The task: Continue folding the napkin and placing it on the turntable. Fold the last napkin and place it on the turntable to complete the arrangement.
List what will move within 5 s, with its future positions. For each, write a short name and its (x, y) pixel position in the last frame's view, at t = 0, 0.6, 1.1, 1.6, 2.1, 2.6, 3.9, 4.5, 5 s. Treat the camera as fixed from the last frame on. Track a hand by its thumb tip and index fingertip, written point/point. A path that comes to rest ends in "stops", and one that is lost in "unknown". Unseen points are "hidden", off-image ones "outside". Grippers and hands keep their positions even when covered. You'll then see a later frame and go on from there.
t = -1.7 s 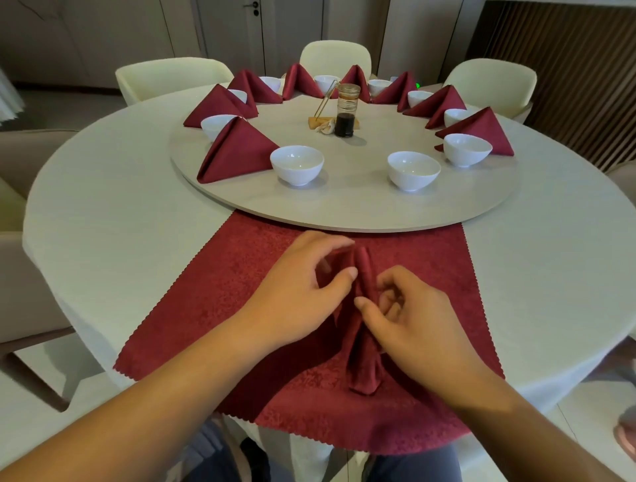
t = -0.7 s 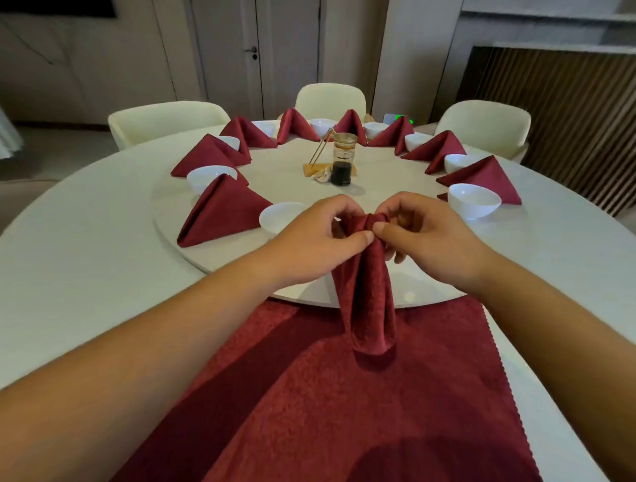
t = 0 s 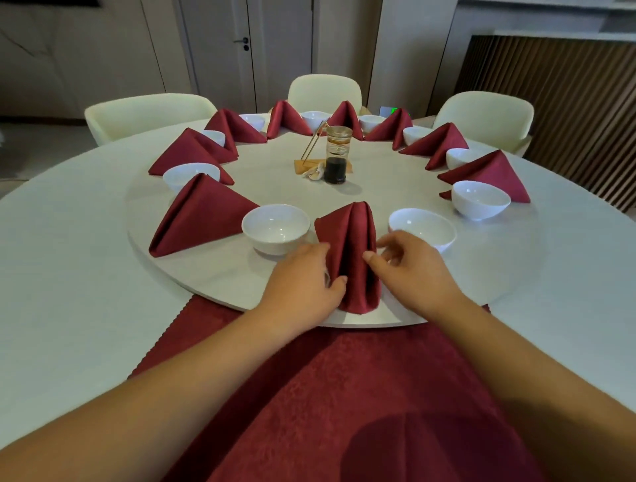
red cloth napkin: (351, 253) (354, 249) (353, 246) (352, 249) (202, 237) stops
round white turntable: (336, 207) (336, 207) (336, 207) (336, 207) (335, 204) (334, 204) (329, 205) (324, 206) (329, 218)
left hand: (346, 277)/(334, 262) (354, 297)/(343, 289) (358, 331)/(360, 295) (347, 345)/(355, 287) (331, 350)/(337, 317) (344, 361)/(361, 319) (325, 356)/(317, 299) (308, 366)/(303, 306) (308, 451)/(312, 382)
right hand: (366, 253)/(376, 248) (366, 297)/(375, 291) (369, 317)/(369, 287) (369, 335)/(359, 295) (399, 340)/(399, 303) (383, 350)/(376, 303) (394, 360)/(396, 310) (354, 369)/(351, 312) outside

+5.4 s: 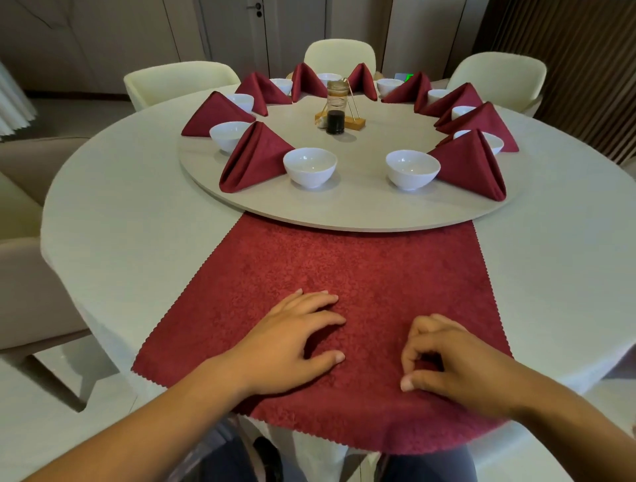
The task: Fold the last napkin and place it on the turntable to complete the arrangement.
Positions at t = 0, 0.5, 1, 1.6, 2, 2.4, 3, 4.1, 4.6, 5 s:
red cloth napkin: (343, 308) (347, 308) (341, 299) (365, 336) (346, 315) (345, 314) (343, 319) (341, 320) (341, 307) (341, 299)
left hand: (345, 353)/(351, 315) (346, 356)/(350, 317) (387, 368)/(377, 346) (350, 411)/(346, 376) (305, 285)/(311, 280) (335, 314)/(326, 295) (301, 285)/(309, 277) (342, 320)/(332, 280) (334, 285)/(323, 251) (327, 269)/(316, 239)
right hand: (398, 389)/(403, 377) (396, 386)/(401, 378) (400, 327)/(410, 331) (377, 373)/(388, 389) (383, 326)/(392, 317) (366, 309)/(365, 297) (361, 285)/(368, 289) (346, 278)/(342, 252) (339, 262)/(335, 246) (346, 304)/(351, 269)

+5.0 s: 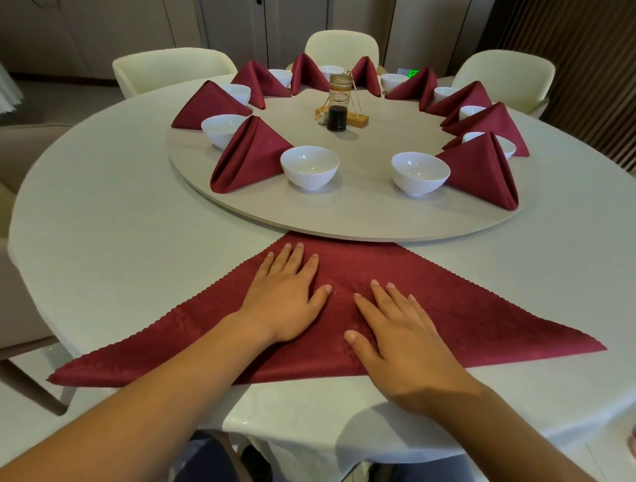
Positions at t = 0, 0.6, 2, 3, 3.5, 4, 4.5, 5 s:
red cloth napkin: (341, 313) (352, 307) (334, 308) (335, 309) (313, 304) stops
left hand: (328, 282)/(315, 248) (350, 357)/(351, 320) (338, 350)/(336, 299) (335, 346)/(333, 295) (407, 374)/(406, 318) (390, 353)/(394, 303) (267, 349)/(261, 290) (235, 337)/(228, 282)
right hand: (348, 327)/(354, 285) (392, 321)/(395, 292) (512, 324)/(506, 323) (476, 392)/(481, 330) (525, 393)/(517, 331) (412, 375)/(402, 335) (395, 365)/(393, 327) (283, 348)/(289, 299)

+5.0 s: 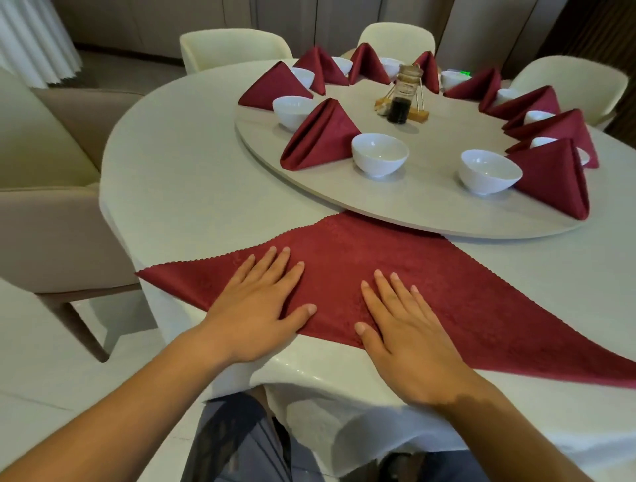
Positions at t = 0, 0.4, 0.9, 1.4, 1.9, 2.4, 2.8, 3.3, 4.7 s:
red cloth napkin: (358, 288) (358, 288) (379, 292) (379, 293) (369, 297) (381, 315) (373, 304) (368, 305) (366, 308)
left hand: (316, 301)/(305, 252) (309, 285)/(319, 255) (383, 328)/(381, 300) (462, 372)/(456, 366) (448, 369)/(452, 372) (439, 409)/(418, 414) (449, 387)/(476, 330) (441, 397)/(448, 331) (395, 425)/(414, 403)
right hand: (360, 318)/(363, 274) (358, 318)/(362, 274) (460, 367)/(457, 364) (472, 378)/(470, 377) outside (523, 260)/(519, 262) (450, 250)/(479, 264) (460, 229)/(473, 241) (479, 391)/(465, 364)

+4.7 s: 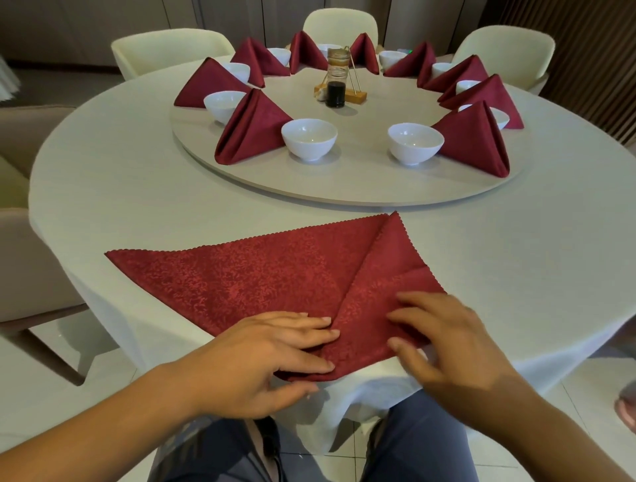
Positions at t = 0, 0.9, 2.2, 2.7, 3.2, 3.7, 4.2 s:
red cloth napkin: (318, 288) (316, 275) (393, 284) (401, 265) (402, 266) (404, 265) (375, 273)
left hand: (318, 384)/(338, 362) (381, 323)/(388, 320) (354, 313)/(344, 310) (340, 214)/(320, 206) (369, 228)/(334, 212) (356, 275)/(333, 252) (321, 292)/(319, 286)
right hand: (393, 341)/(387, 321) (403, 316)/(389, 308) (475, 340)/(473, 331) (458, 299)/(479, 327) (451, 300)/(463, 313) (449, 295)/(464, 316) (428, 305)/(443, 324)

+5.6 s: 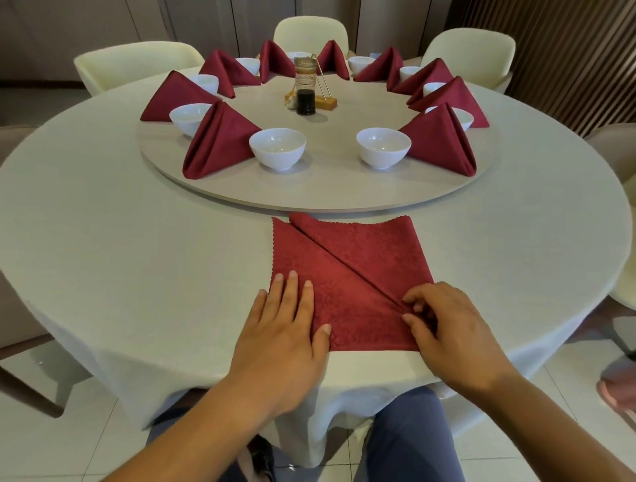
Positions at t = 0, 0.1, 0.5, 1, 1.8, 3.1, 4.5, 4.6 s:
red cloth napkin: (350, 280) (349, 281) (350, 276) (352, 277) (350, 275) (356, 341) (333, 272) (332, 267)
left hand: (323, 322)/(307, 273) (323, 321)/(306, 272) (385, 319)/(401, 270) (337, 257)/(322, 227) (399, 342)/(395, 336) (287, 335)/(296, 328) (316, 330)/(309, 326) (314, 308)/(302, 311)
right hand: (407, 319)/(404, 311) (422, 326)/(413, 316) (438, 362)/(426, 323) (440, 357)/(422, 325) (424, 354)/(418, 327) (415, 320)/(412, 321) (367, 323)/(367, 324) (370, 304)/(372, 307)

